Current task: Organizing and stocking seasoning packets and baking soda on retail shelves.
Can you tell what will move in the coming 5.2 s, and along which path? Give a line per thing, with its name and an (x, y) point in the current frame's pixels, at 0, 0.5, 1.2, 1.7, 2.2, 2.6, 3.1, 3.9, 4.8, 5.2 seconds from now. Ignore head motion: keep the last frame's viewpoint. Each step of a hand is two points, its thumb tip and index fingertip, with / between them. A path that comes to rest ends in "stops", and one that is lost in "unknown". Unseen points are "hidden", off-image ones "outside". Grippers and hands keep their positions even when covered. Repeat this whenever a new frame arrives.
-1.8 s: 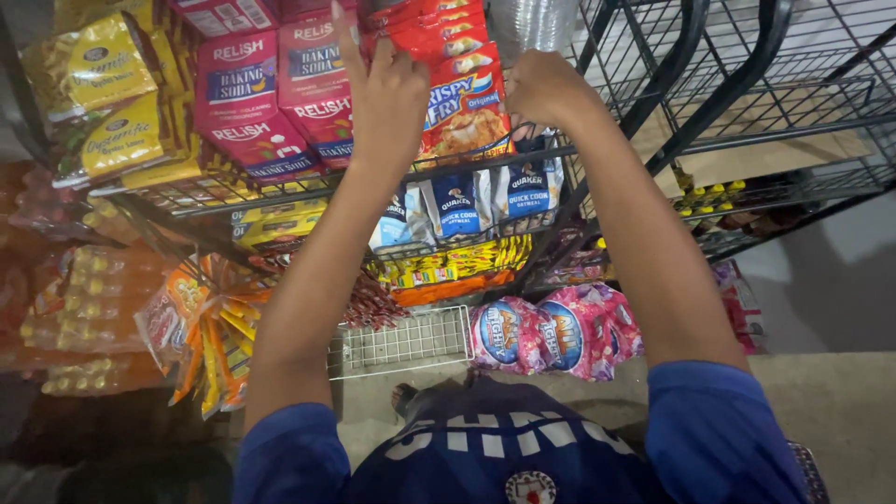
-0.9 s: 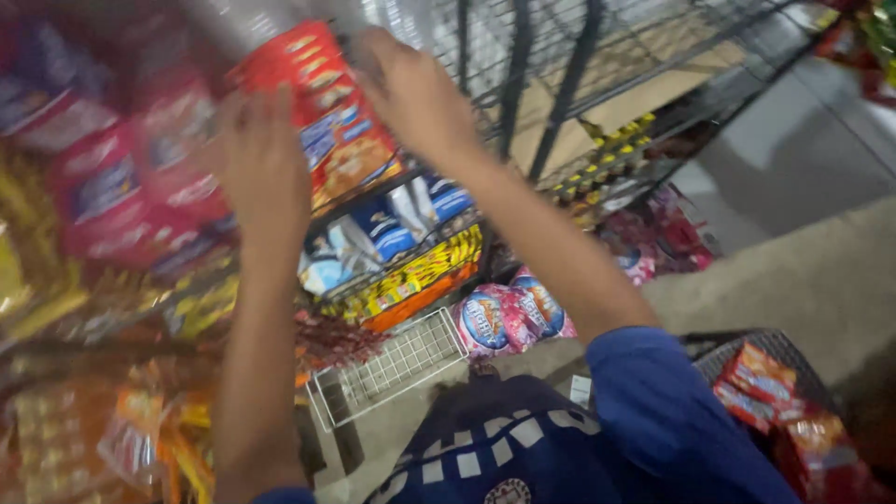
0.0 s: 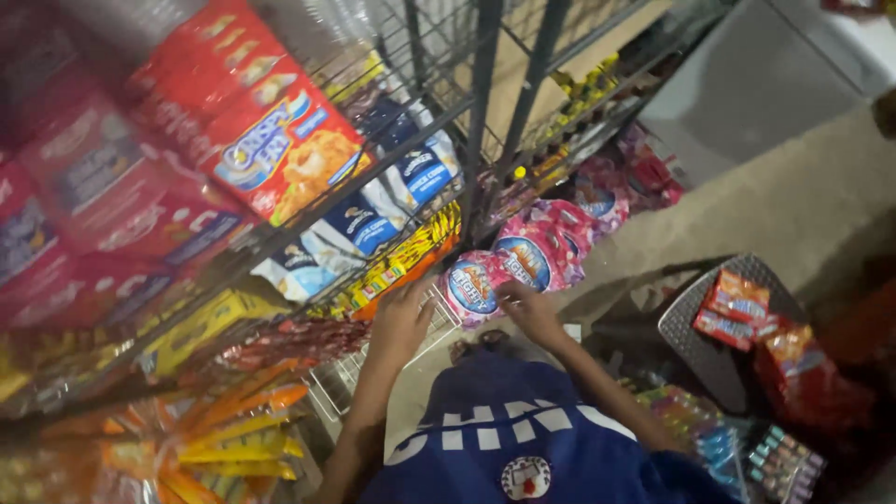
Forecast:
left hand: (435, 304)/(431, 276) (431, 444)/(403, 424) (404, 466)/(373, 453) outside outside outside outside outside outside outside
right hand: (501, 304)/(499, 294) (500, 188)/(533, 144) (512, 163)/(536, 128) (333, 359)/(364, 334) (162, 443)/(172, 423) outside outside outside outside outside

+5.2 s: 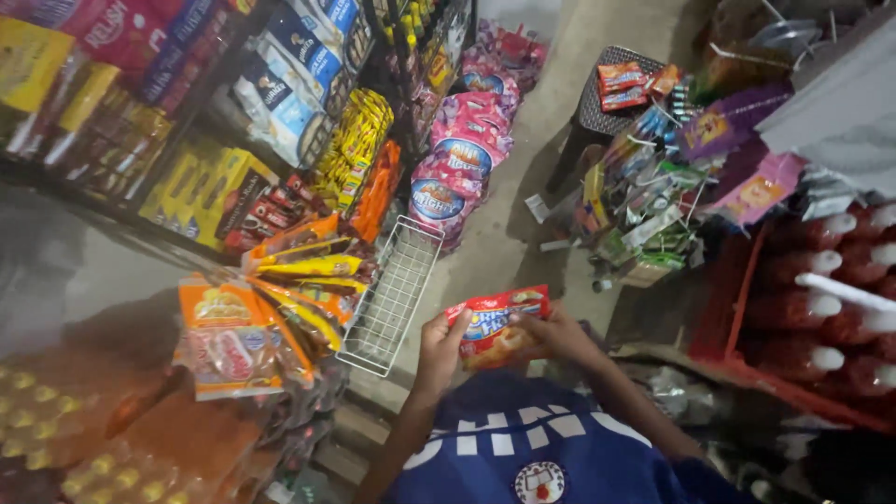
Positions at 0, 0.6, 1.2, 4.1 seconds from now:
red Crispy Fry packet: (497, 328) (496, 201) (358, 5) hidden
left hand: (468, 312)/(481, 311) (474, 209)/(473, 196) (318, 27)/outside unknown
right hand: (514, 321)/(506, 319) (509, 207)/(505, 200) outside outside

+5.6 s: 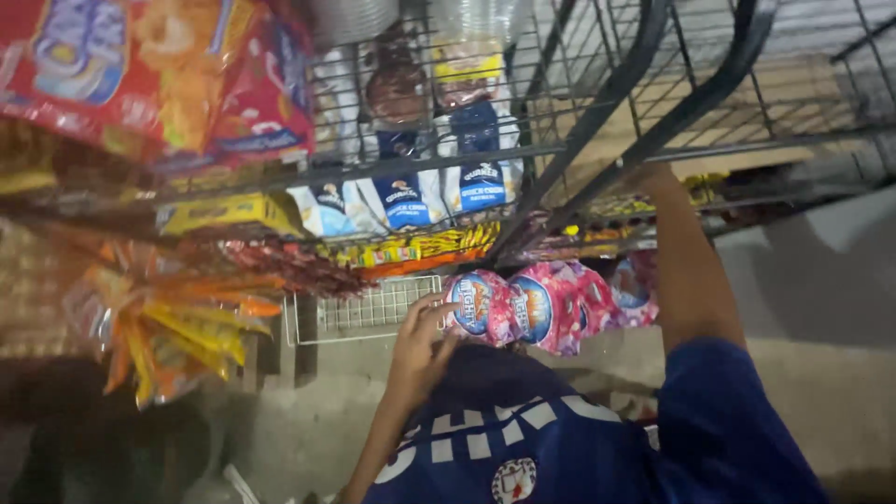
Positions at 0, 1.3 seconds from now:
brown cardboard sheet: (686, 133) (619, 313)
left hand: (455, 327)/(452, 302) (498, 332)/(507, 273)
right hand: (614, 168)/(612, 152) (670, 365)/(674, 341)

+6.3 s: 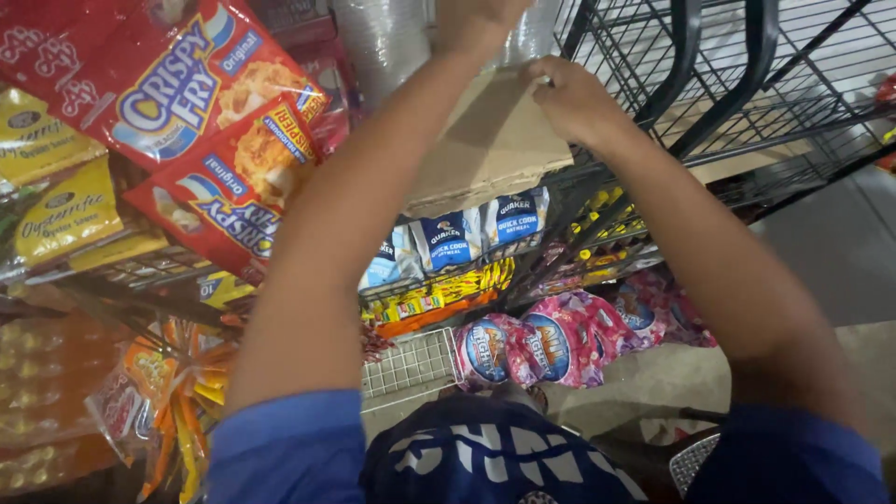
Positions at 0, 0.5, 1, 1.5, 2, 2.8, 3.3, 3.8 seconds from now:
brown cardboard sheet: (490, 140) (488, 146) (493, 156) (501, 144) (504, 117) (500, 134) (491, 150) (490, 142)
sleeve of clear plastic cups: hidden (512, 19) (516, 28) (527, 36) (527, 24) (531, 35) (526, 42) (520, 64)
right hand: (535, 92)/(525, 79) (517, 104)/(510, 91) (517, 119)/(503, 109) (539, 112)/(542, 88) (540, 66)/(546, 56) (535, 121)/(553, 91) (533, 121)/(541, 111) (542, 120)/(559, 113)

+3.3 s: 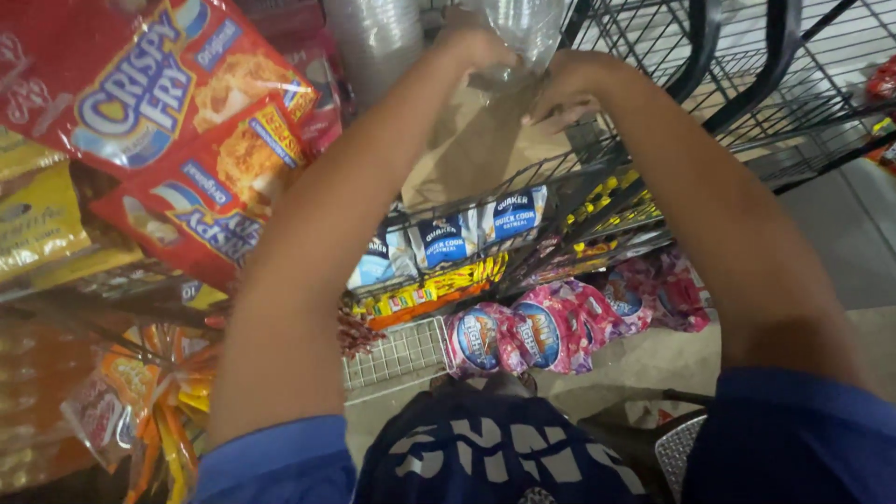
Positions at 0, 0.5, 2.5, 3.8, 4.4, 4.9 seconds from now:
red Crispy Fry packet: (210, 193) (210, 193) (210, 193) (210, 193) (210, 193) (260, 239)
sleeve of clear plastic cups: (521, 35) (514, 59) hidden (529, 59) stops
left hand: (520, 58)/(489, 28) (419, 131)/(411, 123) unknown
right hand: (528, 121)/(536, 110) (537, 119)/(555, 112) (506, 77)/outside (530, 107)/(542, 103) (532, 113)/(546, 98) (322, 264)/(272, 192)

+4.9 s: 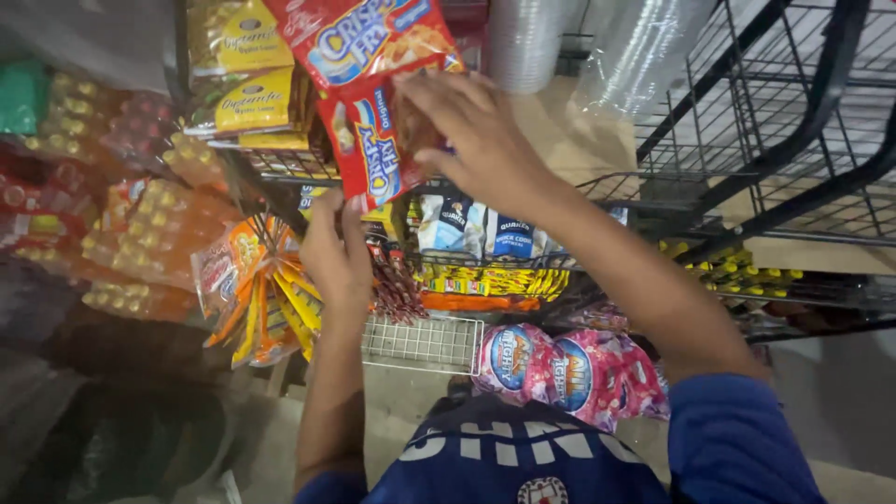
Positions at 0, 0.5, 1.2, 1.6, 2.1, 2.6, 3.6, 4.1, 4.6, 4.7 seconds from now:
red Crispy Fry packet: (375, 144) (526, 113) (543, 62) (539, 67) (545, 75) (568, 100) hidden hidden hidden hidden
red Crispy Fry packet: hidden hidden (416, 112) (431, 142) (426, 141) (457, 98) (543, 78) (543, 84) hidden hidden
red Crispy Fry packet: hidden hidden hidden hidden hidden hidden (387, 43) (410, 49) (563, 79) (556, 95)
left hand: (356, 201)/(348, 189) (397, 122)/(374, 99) (424, 142)/(336, 96) (401, 148)/(361, 127) (388, 160)/(388, 140) (430, 131)/(426, 97) (405, 86)/(369, 55) (414, 84)/(385, 44) (517, 85)/(525, 67) (511, 84)/(512, 58)
right hand: (422, 154)/(415, 74) (575, 97)/(564, 79) (585, 37)/(580, 31) (568, 69)/(574, 49) (581, 55)/(603, 47) (582, 58)/(571, 52) (585, 78)/(614, 73) unknown

